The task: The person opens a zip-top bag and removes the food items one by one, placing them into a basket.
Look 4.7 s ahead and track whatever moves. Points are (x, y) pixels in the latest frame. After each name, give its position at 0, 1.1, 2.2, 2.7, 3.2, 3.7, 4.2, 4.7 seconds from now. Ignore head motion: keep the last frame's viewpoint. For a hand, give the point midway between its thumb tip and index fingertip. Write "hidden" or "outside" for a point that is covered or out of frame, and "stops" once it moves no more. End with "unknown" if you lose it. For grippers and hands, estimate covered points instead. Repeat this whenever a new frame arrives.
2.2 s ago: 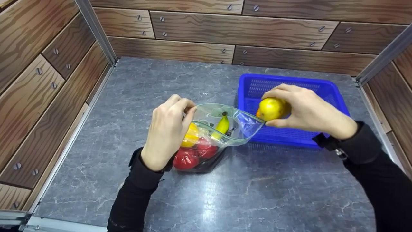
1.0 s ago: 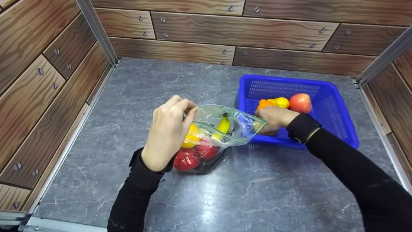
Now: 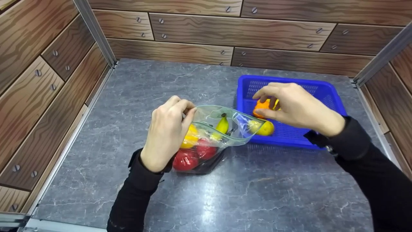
orange-yellow lemon: (189, 137) (189, 137) (196, 131) (217, 126) (260, 112) (283, 108) (281, 117) (282, 121)
right hand: (259, 112) (193, 137) (196, 132) (217, 132) (259, 119) (282, 113) (282, 121) (283, 125)

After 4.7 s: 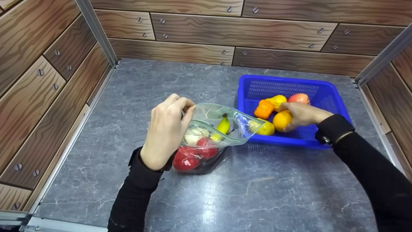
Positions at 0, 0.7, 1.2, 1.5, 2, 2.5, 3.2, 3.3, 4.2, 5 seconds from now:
orange-yellow lemon: (283, 121) (291, 128) stops
dark red apple: (207, 148) (207, 148) (207, 148) (207, 148) (207, 148) (202, 148) (218, 127) (223, 126) (298, 105) (312, 118)
right hand: (284, 125) (292, 127) (255, 122) (224, 132) (211, 143) (207, 148) (216, 135) (221, 132) (293, 111) (309, 123)

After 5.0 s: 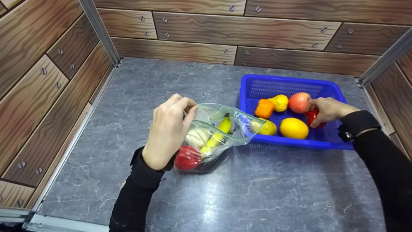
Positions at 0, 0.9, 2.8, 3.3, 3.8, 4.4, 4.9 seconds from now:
white garlic bulb: (198, 137) (198, 137) hidden (196, 130) (226, 123) (281, 93) (280, 107)
right hand: (312, 123) (305, 107) unknown

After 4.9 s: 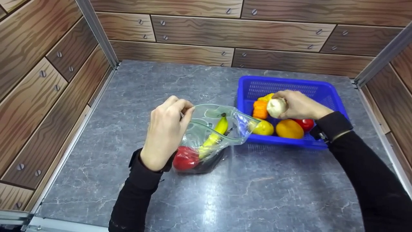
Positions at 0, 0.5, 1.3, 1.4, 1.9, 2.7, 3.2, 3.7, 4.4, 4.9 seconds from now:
clear zip-top bag: (209, 137) (209, 136) (210, 137) (210, 137) (207, 138) (205, 140) (203, 142) (202, 142) (204, 136) (205, 135)
white garlic bulb: (277, 107) (275, 112) (274, 115) stops
red bell pepper: (186, 159) (186, 159) (186, 159) (186, 159) (186, 159) (186, 159) (186, 159) (192, 149) (203, 133) (235, 119)
right hand: (279, 112) (278, 116) (269, 109) (264, 110) (219, 133) (191, 144) (188, 141) unknown

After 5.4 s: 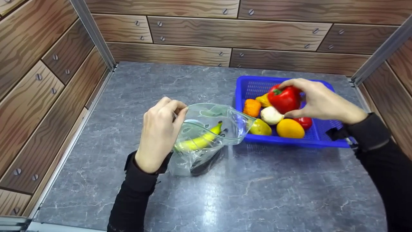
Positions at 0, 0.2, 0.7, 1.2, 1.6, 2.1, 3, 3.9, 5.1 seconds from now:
clear zip-top bag: (207, 135) (206, 136) (207, 135) (207, 135) (207, 135) (207, 136) (204, 140) (200, 143) (204, 128)
red bell pepper: (285, 99) (299, 93) (309, 97) (308, 103) (309, 104) (315, 106) stops
yellow banana: (202, 140) (202, 140) (202, 140) (202, 140) (202, 140) (202, 140) (202, 140) (193, 143) (220, 127)
left hand: (194, 114) (194, 114) (194, 114) (195, 114) (195, 114) (195, 114) (201, 117) (203, 120) (195, 114)
right hand: (286, 106) (299, 101) (311, 103) (316, 107) (314, 105) (285, 99) (213, 138) (207, 142) (230, 134)

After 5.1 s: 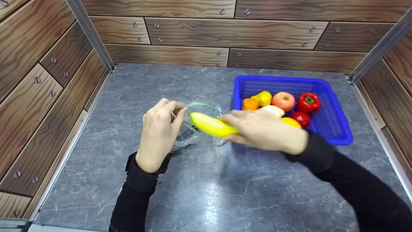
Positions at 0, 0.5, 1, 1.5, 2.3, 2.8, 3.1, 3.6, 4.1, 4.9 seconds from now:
yellow banana: (216, 126) (280, 115) (300, 128) (304, 131) (307, 131) stops
dark purple eggplant: (185, 133) (185, 133) (185, 133) (185, 133) (185, 133) hidden hidden hidden hidden (255, 108)
right hand: (228, 133) (287, 123) (308, 133) (308, 137) (271, 124) (203, 134) (193, 131) (190, 134) (198, 125) (268, 115)

